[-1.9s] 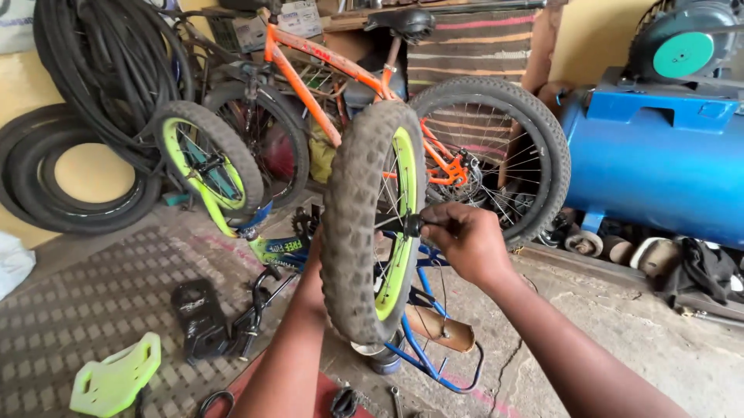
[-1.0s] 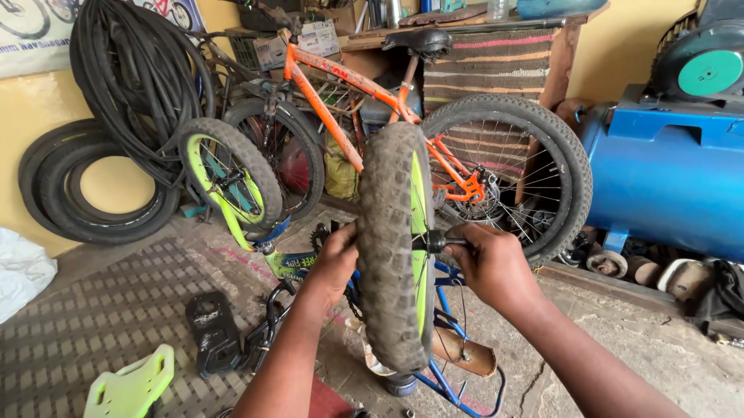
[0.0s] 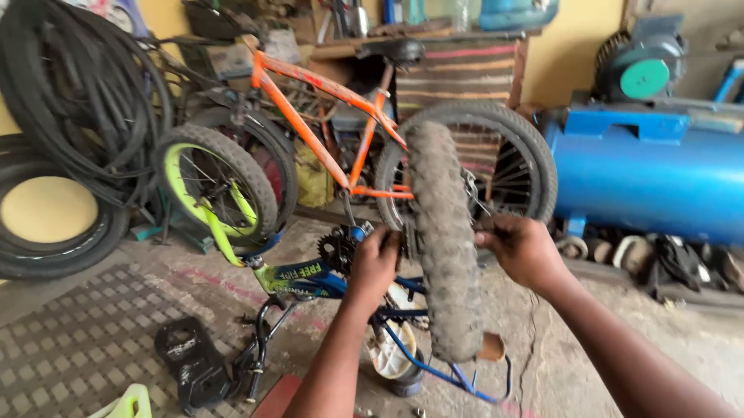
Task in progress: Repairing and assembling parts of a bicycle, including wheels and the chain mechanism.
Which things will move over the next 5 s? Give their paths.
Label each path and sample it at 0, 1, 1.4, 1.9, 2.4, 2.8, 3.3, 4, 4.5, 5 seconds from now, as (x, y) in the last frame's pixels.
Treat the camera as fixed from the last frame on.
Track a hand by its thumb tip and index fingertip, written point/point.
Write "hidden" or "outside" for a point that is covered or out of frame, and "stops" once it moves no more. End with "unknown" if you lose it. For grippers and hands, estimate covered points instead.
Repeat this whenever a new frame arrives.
small bicycle wheel with lime-green rim: (445, 242) (421, 235) (449, 264) (495, 336) (420, 333) (375, 257) (346, 262) (293, 367) outside outside
red-handled groove-joint pliers: hidden hidden hidden outside outside outside (446, 360) outside outside outside
left hand: (398, 235)/(401, 244) (386, 229)/(385, 217) (394, 231)/(398, 230) unknown
right hand: (474, 238)/(475, 229) (472, 229)/(487, 230) (485, 239)/(493, 243) (522, 275)/(525, 280) outside outside (540, 371)/(541, 373) (314, 410)/(342, 367) outside outside

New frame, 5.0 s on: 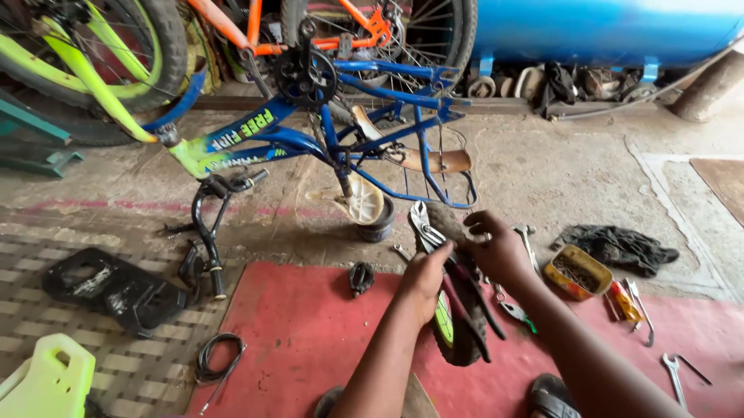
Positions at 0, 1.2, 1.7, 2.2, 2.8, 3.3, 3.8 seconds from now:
small bicycle wheel with lime-green rim: (456, 284) (452, 280) (448, 285) (465, 277) (507, 185) (508, 171) (505, 170)
red-handled groove-joint pliers: (451, 265) (432, 248) (401, 261) (400, 311) (457, 242) (457, 236) (438, 236)
left hand: (446, 243)/(459, 249) (411, 224)/(409, 228) (376, 218)/(382, 220) (399, 284)/(395, 269) (432, 252)/(431, 210) (430, 261)/(441, 250) (421, 264)/(434, 242)
right hand: (461, 243)/(467, 229) (434, 262)/(438, 251) (433, 267)/(432, 253) (470, 258)/(467, 229) (530, 198)/(547, 155) (528, 207)/(542, 165) (528, 203)/(544, 158)

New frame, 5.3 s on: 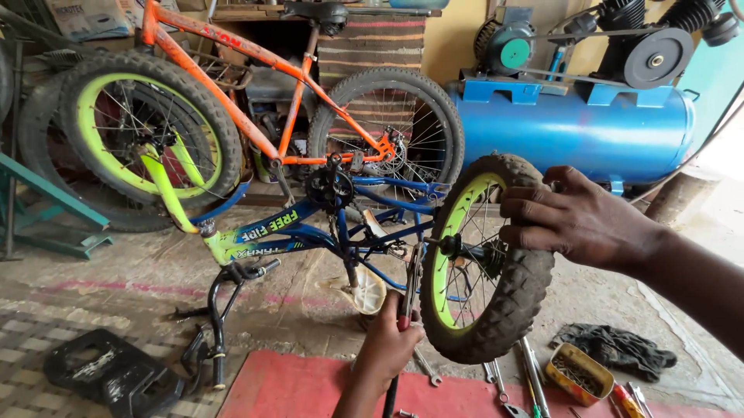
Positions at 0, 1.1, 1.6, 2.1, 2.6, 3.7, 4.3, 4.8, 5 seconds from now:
small bicycle wheel with lime-green rim: (485, 255) (478, 258) (480, 261) (489, 270) (498, 301) (492, 261) (496, 257) (489, 249) (489, 248)
red-handled groove-joint pliers: (407, 308) (416, 316) (422, 308) (395, 316) (395, 338) (409, 345) (400, 324) (411, 312) (410, 313)
left hand: (419, 329)/(411, 314) (429, 325)/(419, 309) (429, 317)/(416, 310) (397, 325)/(389, 275) (384, 352)/(395, 309) (418, 336)/(397, 306) (417, 330)/(410, 326) (426, 335)/(421, 319) (429, 336)/(420, 318)
right hand: (563, 233)/(503, 232) (546, 237)/(481, 250) (548, 240)/(480, 249) (554, 250)/(494, 255) (581, 253)/(494, 287) (584, 228)/(499, 248) (591, 226)/(505, 250) (550, 219)/(478, 246) (537, 220)/(476, 243)

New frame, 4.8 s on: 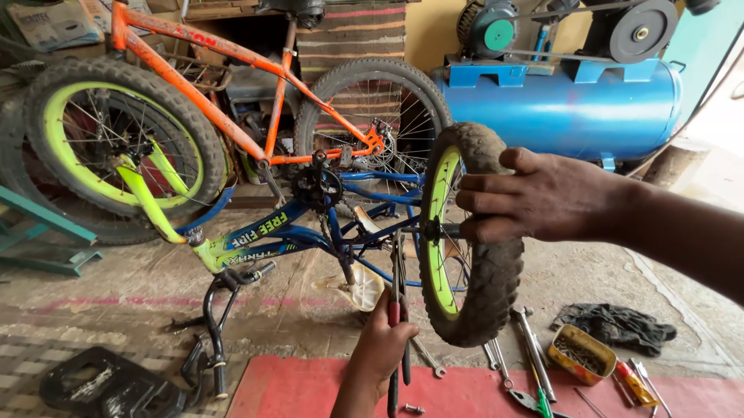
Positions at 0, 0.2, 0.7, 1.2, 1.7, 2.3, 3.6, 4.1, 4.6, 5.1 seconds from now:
small bicycle wheel with lime-green rim: (471, 233) (470, 233) (466, 234) (467, 238) (471, 250) (471, 346) hidden hidden hidden (444, 354)
red-handled groove-joint pliers: (398, 304) (397, 305) (406, 304) (410, 303) (412, 312) (429, 406) hidden hidden hidden outside
silver open-ended wrench: hidden hidden hidden hidden outside hidden outside outside (704, 295) (559, 273)
left hand: (415, 326)/(408, 310) (417, 326)/(408, 309) (423, 330)/(417, 306) (423, 325)/(418, 305) (415, 330)/(409, 306) (445, 412)/(450, 387) unknown
right hand: (531, 198)/(458, 231) (517, 200)/(456, 229) (514, 201)/(442, 239) (496, 219)/(445, 243) (500, 234)/(441, 251) (469, 332)/(449, 327) outside outside (710, 308)/(705, 306) (563, 286)/(556, 294)

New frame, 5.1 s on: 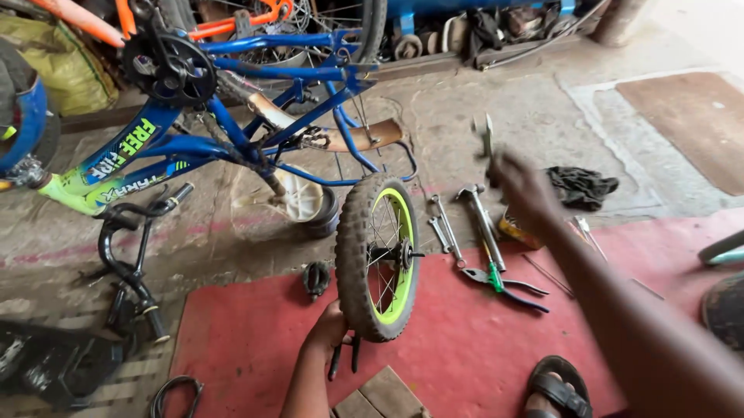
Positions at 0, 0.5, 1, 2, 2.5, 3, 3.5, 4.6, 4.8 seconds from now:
small bicycle wheel with lime-green rim: (379, 257) (368, 265) (368, 262) (368, 263) (372, 264) (370, 265) (373, 266) (407, 252) (436, 260)
red-handled groove-joint pliers: (344, 354) (336, 363) (342, 362) (343, 363) (346, 365) (344, 368) (349, 370) (403, 349) (401, 327)
silver open-ended wrench: (489, 149) (438, 270) (443, 252) (435, 258) (433, 268) (429, 259) (430, 259) (479, 297) (479, 297)
left hand: (360, 305)/(366, 304) (353, 311)/(352, 308) (359, 323)/(358, 313) (357, 321)/(359, 317) (360, 316)/(360, 314) (359, 323)/(360, 319) (365, 328)/(362, 320) (414, 322)/(411, 319) (410, 319)/(408, 322)
right hand: (493, 164)/(486, 174) (441, 277)/(436, 275) (425, 259)/(431, 252) (421, 264)/(427, 261) (437, 277)/(430, 279) (430, 266)/(423, 263) (430, 270)/(423, 271) (366, 260)/(394, 191) (410, 262)/(426, 191)

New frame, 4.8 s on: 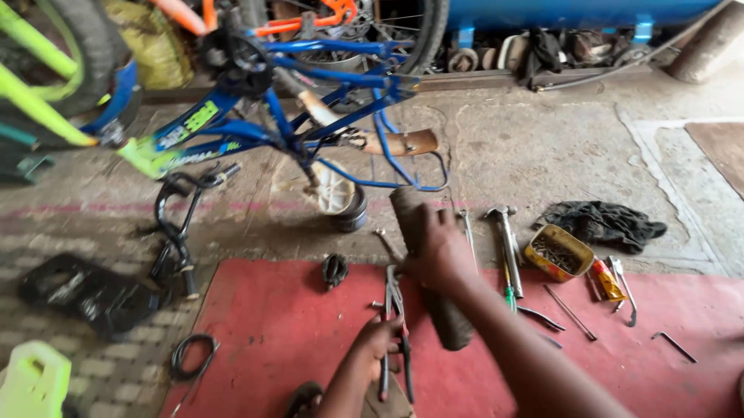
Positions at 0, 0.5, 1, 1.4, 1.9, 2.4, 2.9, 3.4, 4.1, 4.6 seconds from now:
small bicycle wheel with lime-green rim: (430, 267) (423, 275) (419, 281) (417, 278) (425, 276) (419, 261) (401, 257) (394, 258) stops
red-handled groove-joint pliers: (394, 327) (320, 308) (368, 318) (384, 318) (383, 315) (374, 316) (346, 335) (336, 339) (328, 328) (334, 331)
silver open-ended wrench: (473, 311) (473, 311) (473, 311) (473, 311) (473, 311) (473, 311) (476, 314) (451, 282) (434, 264) (434, 261)
left hand: (404, 321)/(402, 324) (334, 308)/(334, 298) (380, 325)/(379, 313) (398, 325)/(393, 304) (397, 319)/(399, 294) (395, 303)/(391, 305) (368, 296)/(370, 292) (362, 300)/(361, 302) (357, 287)/(357, 287) (358, 285)/(359, 288)
right hand: (405, 265)/(431, 201) (462, 241)/(428, 218) (436, 257)/(409, 243) (435, 254)/(409, 238) (437, 248)/(414, 236) (441, 221)/(434, 189) (483, 324)/(476, 304) (448, 287)/(441, 287) (434, 275)/(430, 268) (430, 270)/(426, 270)

